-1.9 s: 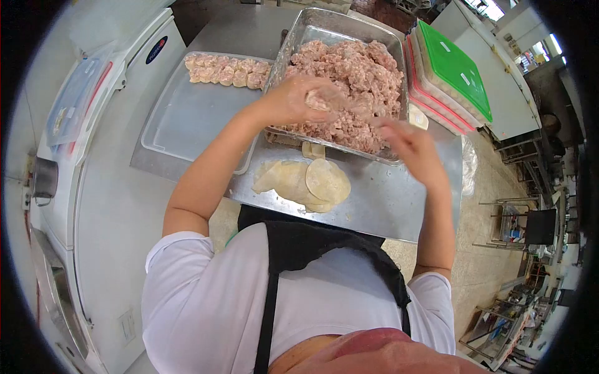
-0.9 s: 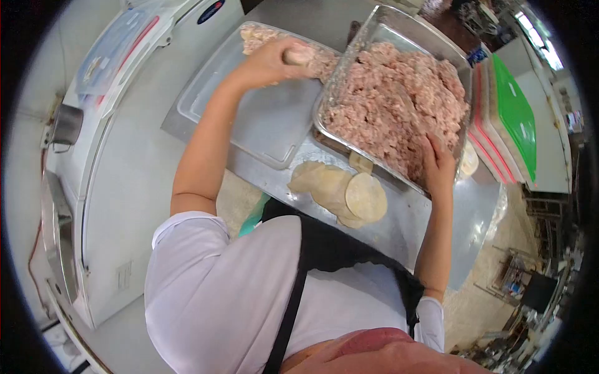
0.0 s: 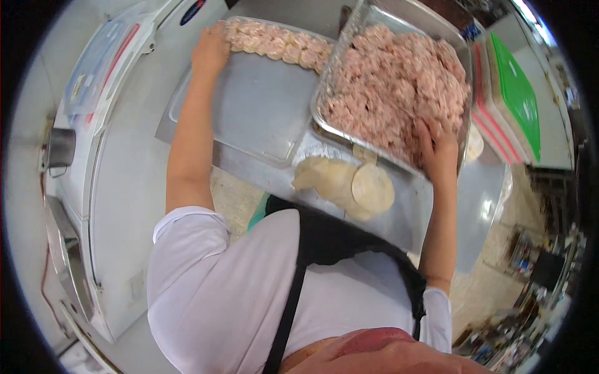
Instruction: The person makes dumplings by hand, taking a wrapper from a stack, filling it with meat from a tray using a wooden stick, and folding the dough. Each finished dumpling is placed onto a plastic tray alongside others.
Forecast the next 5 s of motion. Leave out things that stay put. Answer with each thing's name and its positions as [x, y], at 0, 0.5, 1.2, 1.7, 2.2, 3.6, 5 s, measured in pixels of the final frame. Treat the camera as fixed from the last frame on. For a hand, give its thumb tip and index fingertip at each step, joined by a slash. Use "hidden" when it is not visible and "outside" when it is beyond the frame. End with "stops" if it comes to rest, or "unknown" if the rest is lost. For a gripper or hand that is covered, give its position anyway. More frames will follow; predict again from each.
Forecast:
wooden stick: [415, 114] [424, 142] [424, 142] [423, 129] [416, 126] stops
left hand: [227, 40]/[225, 22] [263, 113]/[275, 84] [375, 151]/[375, 143] [385, 212]/[402, 193] [375, 197]/[382, 182] [369, 202]/[378, 184] [371, 200]/[379, 180]
right hand: [421, 122]/[425, 114] [471, 164]/[472, 174] [421, 225]/[426, 203] [435, 151]/[444, 135] [434, 152]/[438, 144] [398, 266]/[387, 261] [407, 289]/[398, 283]

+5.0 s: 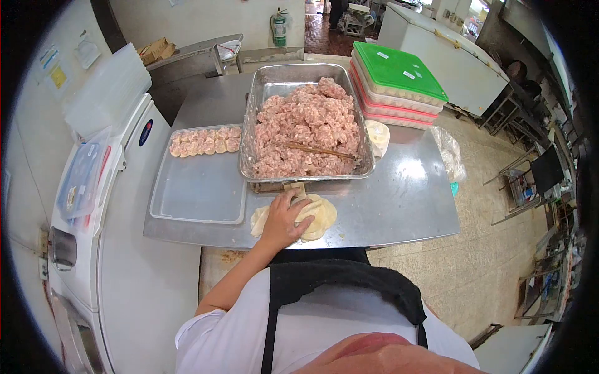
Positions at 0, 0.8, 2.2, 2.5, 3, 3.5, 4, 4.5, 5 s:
right hand: [401, 276]/[392, 278] [375, 240]/[367, 251] [416, 296]/[411, 300] [415, 293]/[410, 296] [413, 290]/[410, 293] stops

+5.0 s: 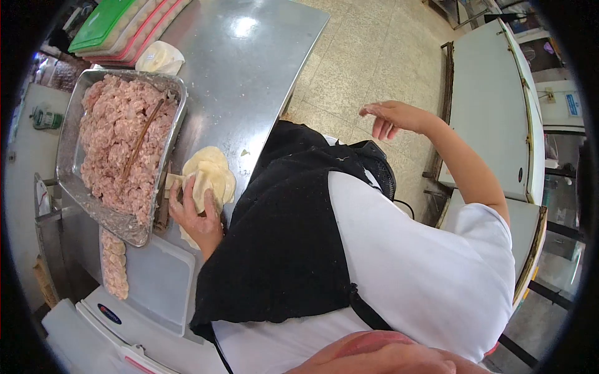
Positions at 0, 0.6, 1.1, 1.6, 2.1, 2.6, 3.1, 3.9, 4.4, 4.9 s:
wooden stick: [142, 138] [142, 138] [142, 138] [142, 138] [142, 138] [142, 138] [142, 138] [126, 154] [119, 161] [133, 184]
round dumpling wrapper: [212, 169] [212, 169] [212, 169] [212, 169] [212, 169] [212, 169] [204, 172] [174, 179] [188, 164] [181, 181]
left hand: [207, 188]/[191, 176] [209, 188]/[193, 175] [208, 189]/[193, 175] [209, 190]/[194, 177] [206, 194]/[192, 180] [208, 193]/[193, 180] [189, 200]/[184, 191] [152, 202]/[158, 192] [176, 186]/[174, 174] [170, 202]/[175, 192]
right hand: [366, 102]/[363, 114] [341, 135]/[332, 140] [324, 145]/[319, 140] [334, 129]/[333, 126] [336, 128]/[348, 126] [335, 128]/[348, 131] [252, 124]/[254, 120] [128, 137]/[126, 133] [112, 142]/[111, 138] [124, 167]/[125, 162]

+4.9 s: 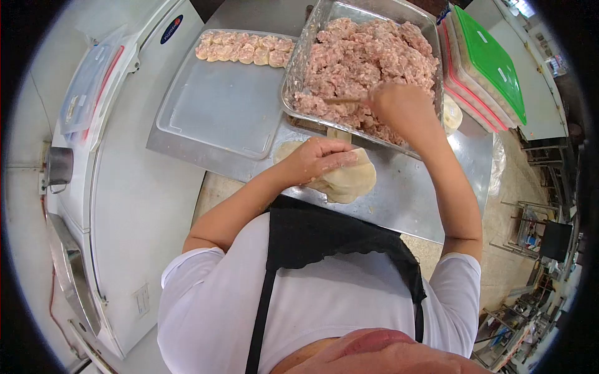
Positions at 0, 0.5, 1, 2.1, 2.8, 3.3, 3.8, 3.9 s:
wooden stick: [351, 100] [350, 111] [349, 96] [369, 128] [390, 119] [378, 131] [430, 100] [428, 92]
round dumpling wrapper: [356, 157] [335, 157] [281, 155] [316, 155] [345, 151] [345, 155] [369, 89] [379, 81]
left hand: [351, 160]/[355, 160] [334, 155]/[332, 149] [283, 147]/[282, 142] [313, 158]/[313, 149] [343, 148]/[349, 140] [351, 151]/[349, 149] [359, 68]/[377, 66] [361, 56]/[380, 55]
right hand: [378, 99]/[380, 100] [363, 109]/[365, 114] [361, 99]/[373, 103] [383, 127]/[395, 131] [402, 118]/[417, 124] [400, 127]/[415, 133] [440, 109]/[424, 106] [433, 102]/[419, 99]

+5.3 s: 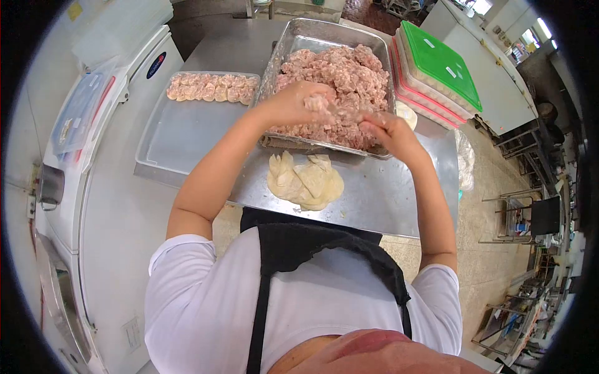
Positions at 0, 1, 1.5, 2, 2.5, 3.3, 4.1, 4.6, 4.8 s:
wooden stick: [351, 116] [331, 104] [348, 108] [332, 96] [351, 97] [347, 98] [339, 143] [336, 140] [346, 139]
round dumpling wrapper: [317, 103] [311, 95] [317, 104] [291, 87] [180, 94] [241, 106] stops
round dumpling wrapper: hidden hidden hidden hidden hidden hidden hidden [303, 160] [293, 150]
left hand: [328, 120]/[329, 102] [322, 107]/[317, 92] [331, 119]/[331, 98] [306, 100]/[299, 85] [187, 98]/[178, 86] [236, 110]/[237, 85] [289, 144]/[295, 138] [298, 163]/[300, 157] [287, 148]/[289, 151]
right hand: [366, 124]/[363, 113] [352, 118]/[352, 108] [373, 121]/[371, 113] [346, 112]/[346, 105] [357, 108]/[357, 105] [356, 107]/[356, 103] [357, 143]/[370, 145] [347, 136]/[359, 140] [358, 138]/[370, 140]

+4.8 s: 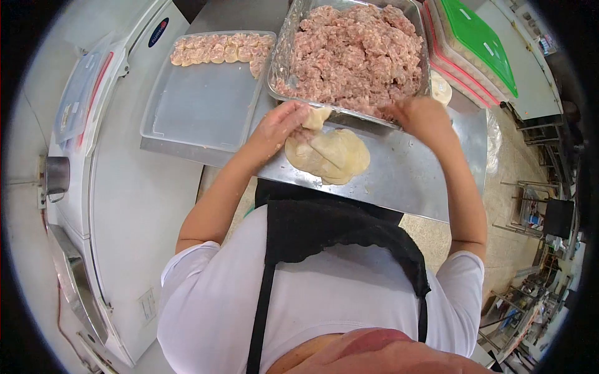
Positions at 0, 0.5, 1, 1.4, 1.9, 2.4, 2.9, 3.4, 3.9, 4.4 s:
wooden stick: [376, 108] [325, 97] [339, 82] [343, 99] [393, 72] [413, 87] [410, 52] [361, 61] [395, 40] [368, 65]
round dumpling wrapper: [315, 119] [313, 131] [302, 147] [322, 135] [335, 114] [368, 79] [350, 42] [324, 42] [332, 21] [321, 47]
left hand: [309, 116]/[311, 119] [317, 131]/[325, 124] [315, 127]/[313, 135] [332, 150]/[346, 137] [338, 100]/[372, 99] [349, 55]/[364, 62] [348, 25]/[352, 21] [286, 15]/[328, 22] [341, 16]/[345, 11] [340, 65]/[341, 46]
right hand: [390, 108]/[403, 111] [332, 92]/[351, 97] [352, 73]/[369, 79] [354, 95]/[359, 101] [405, 76]/[390, 85] [421, 83]/[402, 86] [425, 61]/[404, 62] [384, 78]/[386, 73] [419, 65]/[411, 67] [401, 85]/[400, 76]

